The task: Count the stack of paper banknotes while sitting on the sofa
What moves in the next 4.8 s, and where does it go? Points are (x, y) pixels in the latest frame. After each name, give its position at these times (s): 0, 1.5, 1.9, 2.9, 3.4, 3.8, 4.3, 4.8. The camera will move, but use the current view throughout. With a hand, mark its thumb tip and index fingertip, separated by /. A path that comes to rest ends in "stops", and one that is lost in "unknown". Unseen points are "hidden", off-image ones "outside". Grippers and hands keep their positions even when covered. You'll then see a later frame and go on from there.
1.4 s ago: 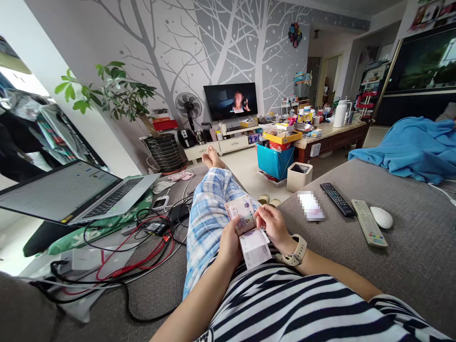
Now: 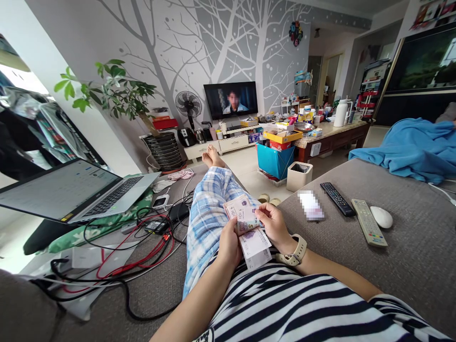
right hand: (254, 210)/(257, 215) (238, 237)/(245, 204) (247, 220)/(250, 203) (254, 211)/(257, 215) (256, 210)/(258, 219) (257, 209)/(257, 216) (259, 207)/(255, 216) (255, 211)/(259, 210)

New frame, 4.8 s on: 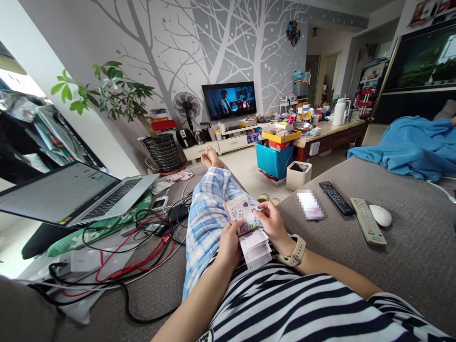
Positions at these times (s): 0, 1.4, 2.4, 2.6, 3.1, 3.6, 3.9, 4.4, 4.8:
right hand: (254, 211)/(258, 210) (256, 209)/(256, 219) (253, 210)/(254, 215) (254, 209)/(254, 216) (256, 208)/(256, 218) (253, 210)/(258, 213) (253, 211)/(258, 217) (256, 209)/(259, 220) (255, 210)/(255, 216)

